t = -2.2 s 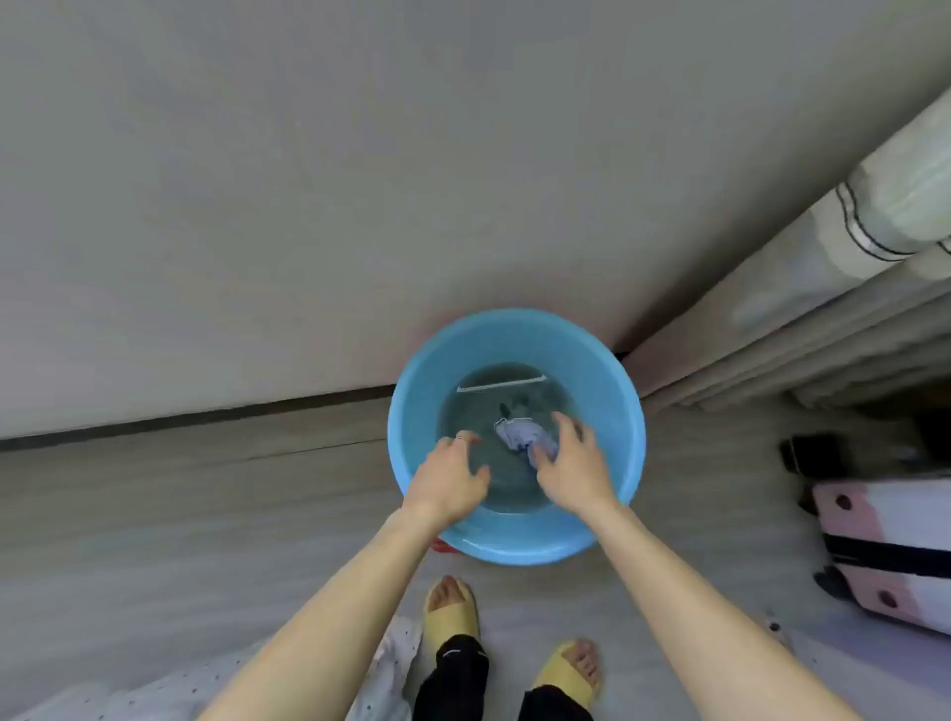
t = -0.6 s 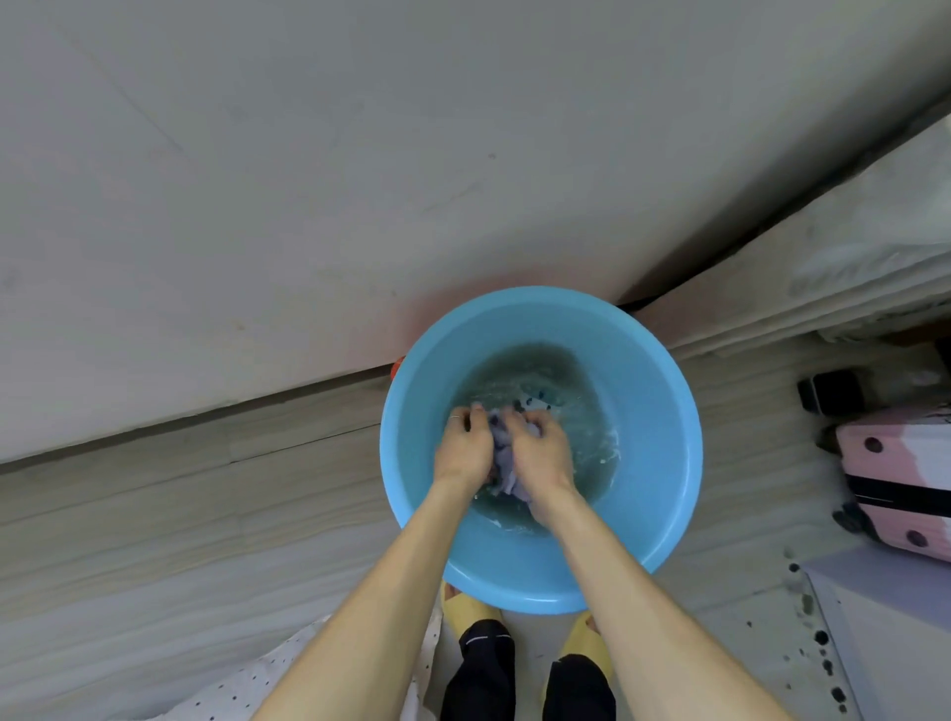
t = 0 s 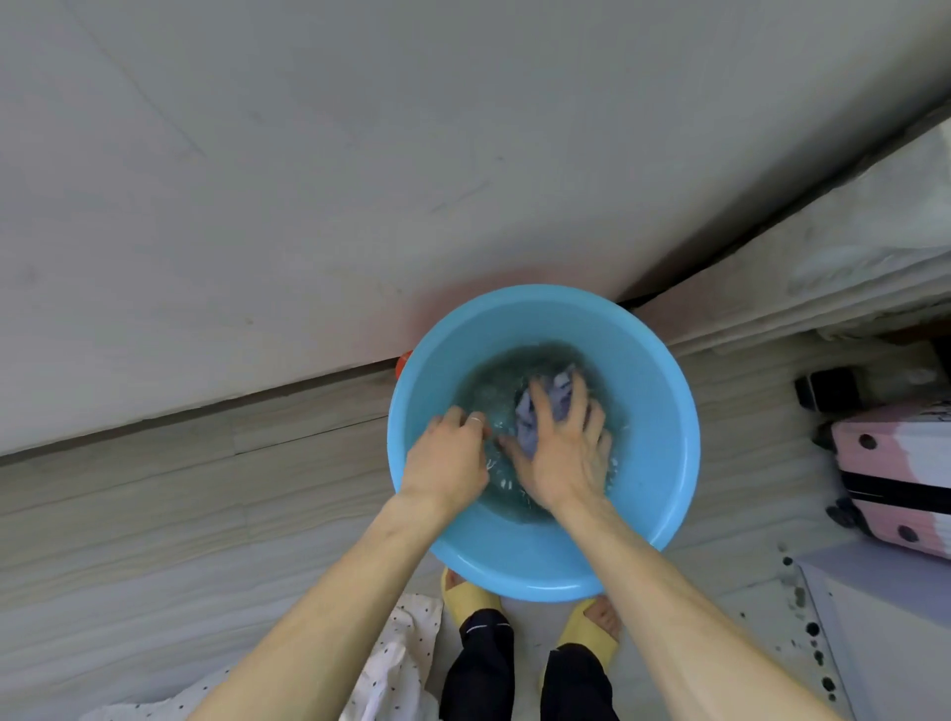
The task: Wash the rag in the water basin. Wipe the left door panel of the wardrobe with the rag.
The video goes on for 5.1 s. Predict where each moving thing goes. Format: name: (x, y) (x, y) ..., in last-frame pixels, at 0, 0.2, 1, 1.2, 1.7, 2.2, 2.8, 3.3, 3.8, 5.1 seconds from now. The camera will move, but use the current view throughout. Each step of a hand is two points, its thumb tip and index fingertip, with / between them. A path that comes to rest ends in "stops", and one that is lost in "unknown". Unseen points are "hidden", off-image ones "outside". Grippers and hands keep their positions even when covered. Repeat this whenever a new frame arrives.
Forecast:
light purple rag: (542, 409) (540, 421) (562, 465) (560, 480) (555, 430) (563, 448) (558, 451) hidden hidden hidden
left hand: (475, 440)/(477, 426) (442, 487)/(448, 463) (444, 463)/(441, 402) (443, 464)/(440, 405) (450, 461)/(440, 404) (440, 467)/(428, 390) (447, 467)/(427, 392) unknown
right hand: (511, 433)/(537, 380) (546, 443)/(542, 422) (577, 389)/(569, 439) (559, 419)/(560, 439) (542, 414)/(552, 414) (557, 394)/(554, 409) (556, 415)/(550, 442) unknown

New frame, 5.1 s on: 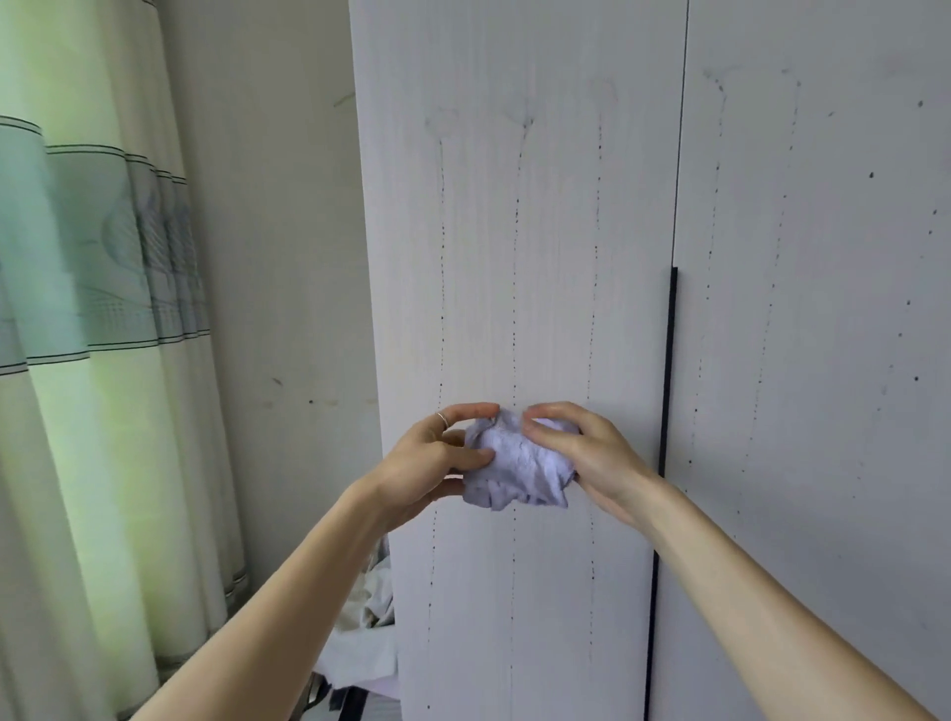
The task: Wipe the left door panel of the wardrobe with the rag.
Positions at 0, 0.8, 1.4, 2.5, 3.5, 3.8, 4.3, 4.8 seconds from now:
light purple rag: (517, 461) (507, 137) (433, 106) (459, 170) (460, 125) (461, 145) (538, 125) (538, 97)
left hand: (488, 456)/(502, 418) (403, 222)/(368, 168) (401, 223)/(376, 173) stops
right hand: (518, 425)/(521, 417) (540, 130)/(512, 106) (425, 121)/(413, 71) (467, 197)/(447, 157) (469, 154)/(454, 104) (478, 167)/(452, 124) (542, 154)/(534, 102) (537, 133)/(531, 80)

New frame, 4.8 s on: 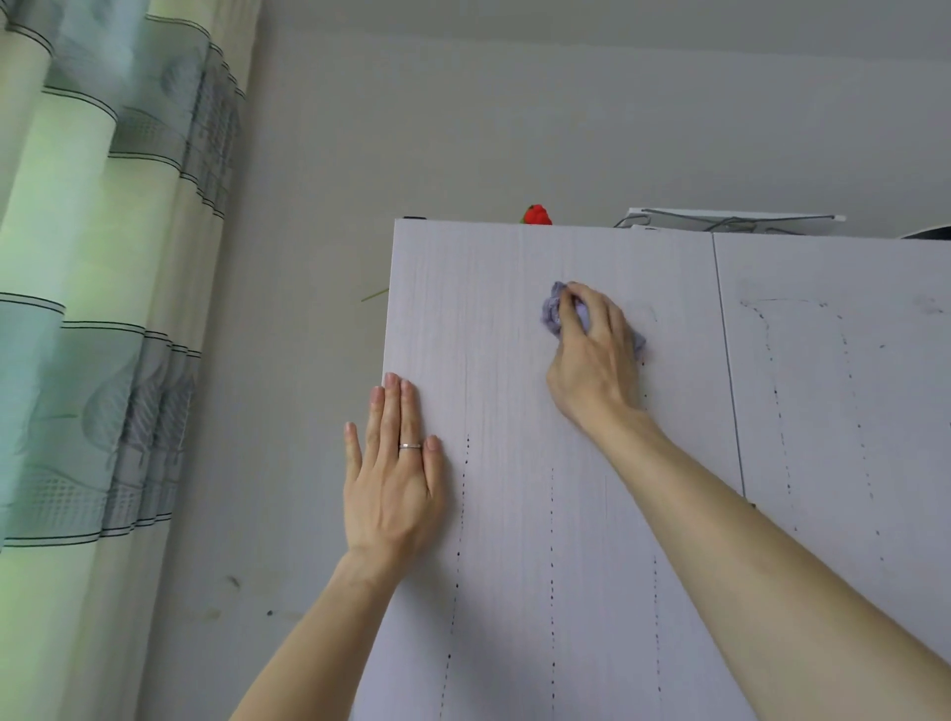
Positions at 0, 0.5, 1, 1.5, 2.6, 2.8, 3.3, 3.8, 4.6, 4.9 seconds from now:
light purple rag: (576, 314) (569, 338) (561, 394) (627, 399) (659, 288) (622, 390) (477, 387) (426, 449) (487, 361) (439, 526)
left hand: (423, 437)/(396, 384) (420, 441)/(396, 388) (450, 424)/(407, 372) (587, 406)/(564, 341) (587, 410)/(562, 343) (589, 412)/(566, 348) (371, 477)/(370, 474) (360, 482)/(385, 531) (364, 510)/(385, 514) (371, 513)/(359, 478)
right hand: (576, 346)/(568, 298) (582, 367)/(560, 328) (582, 417)/(550, 374) (640, 427)/(609, 382) (672, 313)/(650, 267) (632, 417)/(596, 380) (497, 423)/(458, 370) (445, 478)/(398, 434) (506, 399)/(469, 341) (464, 558)/(408, 509)

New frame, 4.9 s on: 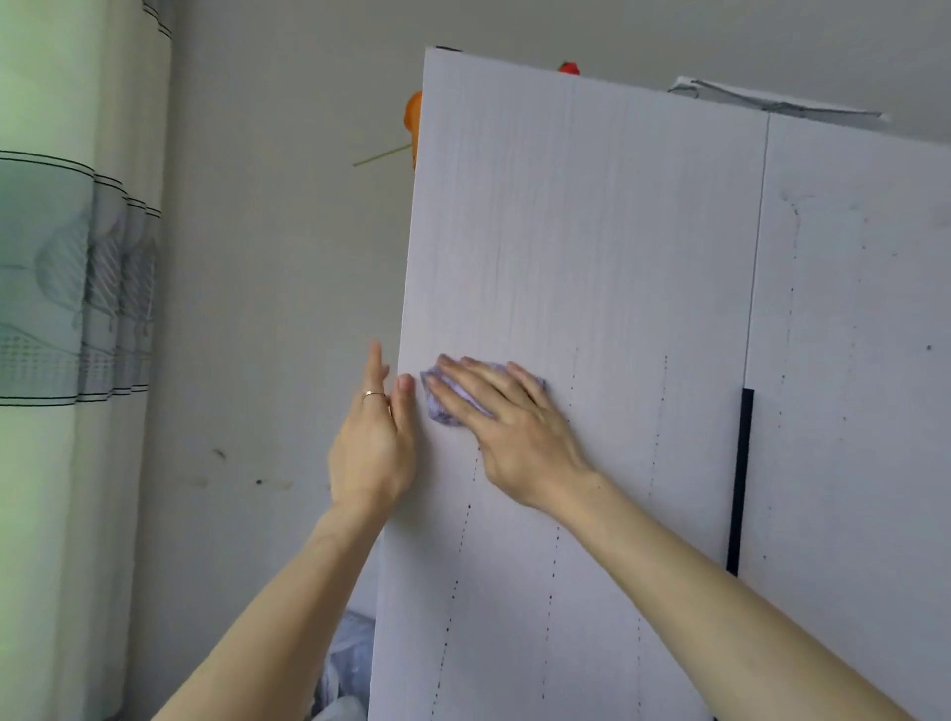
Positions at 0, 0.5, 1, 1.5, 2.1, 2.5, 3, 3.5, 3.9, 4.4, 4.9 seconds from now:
light purple rag: (468, 394) (559, 398) (553, 437) (620, 459) (635, 391) (535, 409) (490, 429) (435, 424) (448, 579) (497, 614) (578, 561)
left hand: (400, 377)/(382, 345) (429, 405)/(418, 350) (426, 419)/(389, 368) (427, 431)/(392, 383) (436, 430)/(395, 382) (413, 501)/(387, 453) (395, 541)/(405, 486) (384, 573)/(389, 507) (375, 603)/(376, 520) (438, 639)/(414, 560) (486, 614)/(414, 558)
right hand: (491, 424)/(438, 376) (580, 428)/(541, 377) (585, 463)/(537, 414) (643, 483)/(611, 433) (637, 425)/(634, 368) (554, 446)/(520, 387) (522, 453)/(462, 410) (462, 449)/(407, 410) (468, 606)/(411, 565) (506, 632)/(468, 583) (588, 600)/(566, 538)

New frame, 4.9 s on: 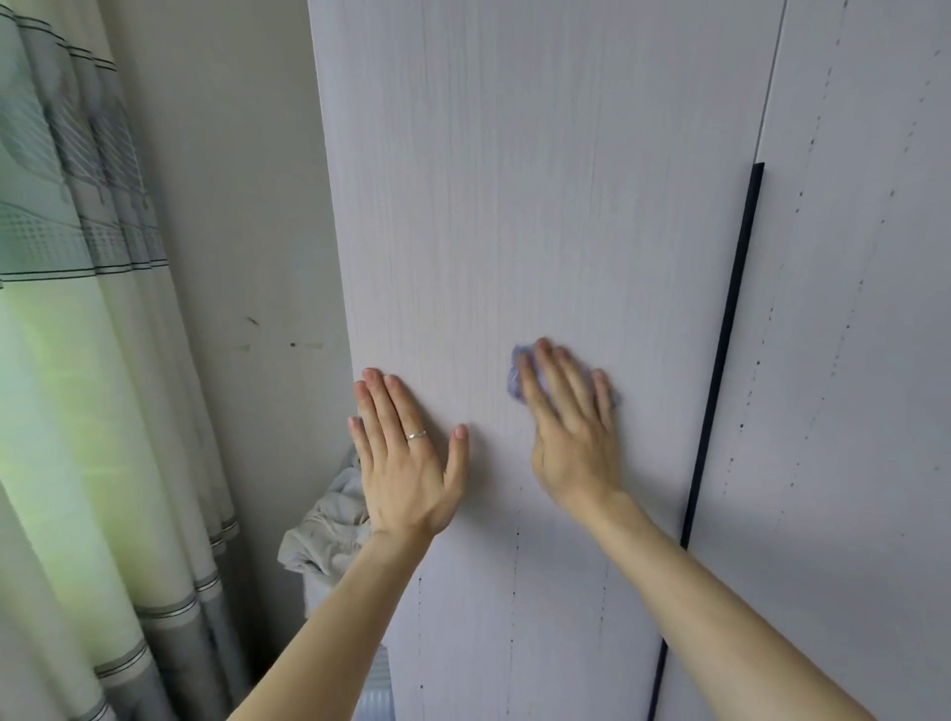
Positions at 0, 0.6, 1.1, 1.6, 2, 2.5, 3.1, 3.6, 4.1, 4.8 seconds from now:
light purple rag: (547, 376) (588, 463) (581, 481) (637, 485) (622, 346) (571, 277) (423, 318) (380, 331) (478, 367) (526, 449)
left hand: (455, 424)/(383, 379) (483, 420)/(384, 379) (479, 418)/(383, 380) (480, 420)/(387, 384) (483, 422)/(388, 381) (368, 480)/(356, 440) (370, 499)/(370, 453) (369, 525)/(368, 511) (384, 558)/(360, 488) (428, 545)/(375, 500)
right hand: (558, 410)/(534, 355) (615, 489)/(573, 441) (608, 501)/(562, 460) (659, 525)/(649, 464) (623, 395)/(631, 334) (573, 323)/(580, 256) (440, 350)/(403, 300) (400, 357)/(355, 313) (503, 407)/(472, 348) (547, 478)/(526, 432)

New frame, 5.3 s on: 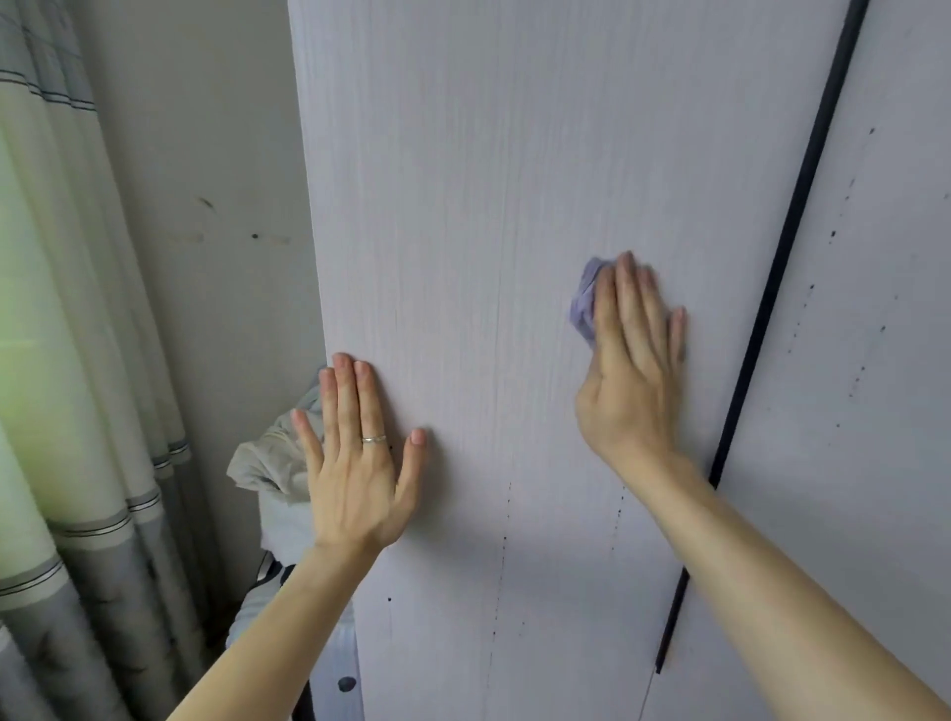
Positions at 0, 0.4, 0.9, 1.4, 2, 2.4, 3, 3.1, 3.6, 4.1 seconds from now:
light purple rag: (606, 300) (525, 390) (561, 452) (531, 476) (597, 462) (540, 548) (602, 519) (668, 467) (639, 535) (439, 407)
left hand: (413, 425)/(351, 363) (424, 420)/(358, 358) (467, 466)/(434, 401) (455, 479)/(449, 425) (453, 488)/(449, 438) (469, 499)/(454, 446) (484, 526)/(449, 463) (485, 527)/(449, 464) (483, 519)/(456, 460) (354, 598)/(362, 584)
right hand: (618, 353)/(610, 276) (551, 429)/(523, 365) (586, 478)/(560, 424) (554, 505)/(530, 450) (601, 494)/(605, 448) (554, 578)/(534, 529) (615, 545)/(611, 504) (663, 499)/(679, 451) (618, 552)/(642, 516) (446, 434)/(416, 385)

